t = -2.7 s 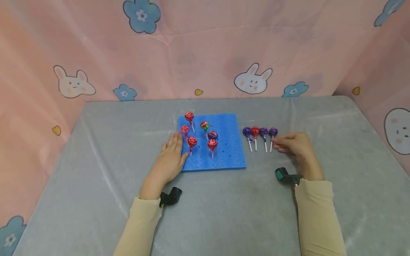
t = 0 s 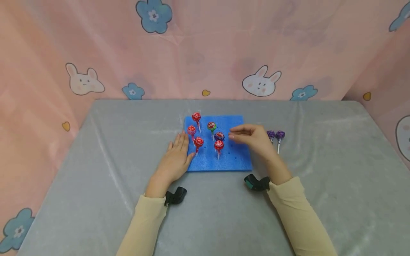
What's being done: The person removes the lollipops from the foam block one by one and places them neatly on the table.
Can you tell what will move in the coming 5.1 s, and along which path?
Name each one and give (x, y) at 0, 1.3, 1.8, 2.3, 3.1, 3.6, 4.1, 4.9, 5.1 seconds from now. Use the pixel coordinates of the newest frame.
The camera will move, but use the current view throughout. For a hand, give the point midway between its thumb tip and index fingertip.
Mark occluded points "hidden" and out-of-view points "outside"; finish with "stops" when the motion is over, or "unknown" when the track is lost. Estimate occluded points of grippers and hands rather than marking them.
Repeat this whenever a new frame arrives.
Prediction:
purple lollipop: (220, 138) (220, 138) (219, 137) (219, 137) (223, 133) (226, 132) (235, 128) (259, 122) (269, 119)
right hand: (236, 134) (228, 138) (227, 137) (228, 137) (232, 132) (235, 130) (244, 126) (268, 119) (277, 117)

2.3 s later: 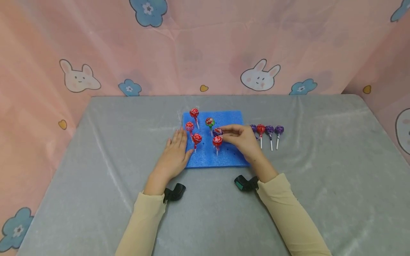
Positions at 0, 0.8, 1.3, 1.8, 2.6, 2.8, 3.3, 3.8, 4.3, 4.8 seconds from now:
purple lollipop: (218, 134) (221, 129) (225, 128) (233, 124) (258, 117) (268, 115) (281, 115) (286, 119) (290, 123) (290, 129)
right hand: (226, 133) (230, 128) (234, 126) (242, 122) (267, 114) (276, 113) (290, 113) (295, 115) (299, 120) (298, 126)

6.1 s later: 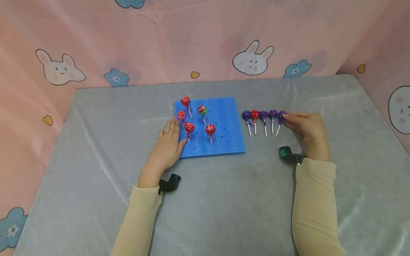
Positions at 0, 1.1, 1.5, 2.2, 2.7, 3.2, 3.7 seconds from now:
right hand: (288, 115) (289, 115) (290, 115) (293, 115) (294, 112) (283, 106) (265, 108)

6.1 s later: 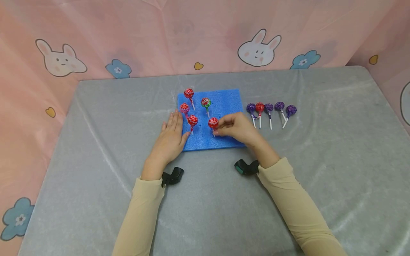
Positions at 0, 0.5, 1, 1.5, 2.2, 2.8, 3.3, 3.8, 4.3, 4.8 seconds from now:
red lollipop: (213, 126) (213, 125) (217, 117) (239, 116) (259, 121) (259, 127) stops
right hand: (220, 132) (220, 131) (224, 125) (244, 124) (266, 128) (267, 133) (267, 134) (268, 134) (272, 131) (259, 121)

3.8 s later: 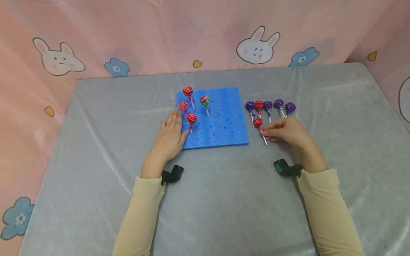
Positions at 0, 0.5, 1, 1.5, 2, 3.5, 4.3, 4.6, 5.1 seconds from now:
right hand: (267, 131) (272, 128) (258, 119) (237, 112) (219, 110) (213, 110) (217, 107) stops

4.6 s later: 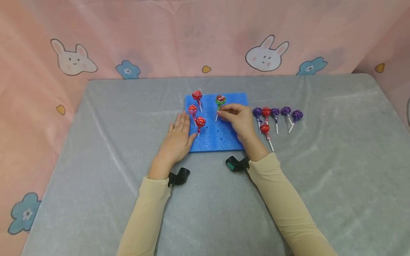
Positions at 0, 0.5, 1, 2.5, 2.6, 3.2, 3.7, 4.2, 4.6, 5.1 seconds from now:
green lollipop: (220, 104) (220, 104) (232, 108) (274, 115) (274, 116) (283, 119) (278, 126) (275, 131) stops
right hand: (225, 111) (225, 112) (236, 117) (278, 124) (279, 125) (288, 128) (284, 133) (281, 137) stops

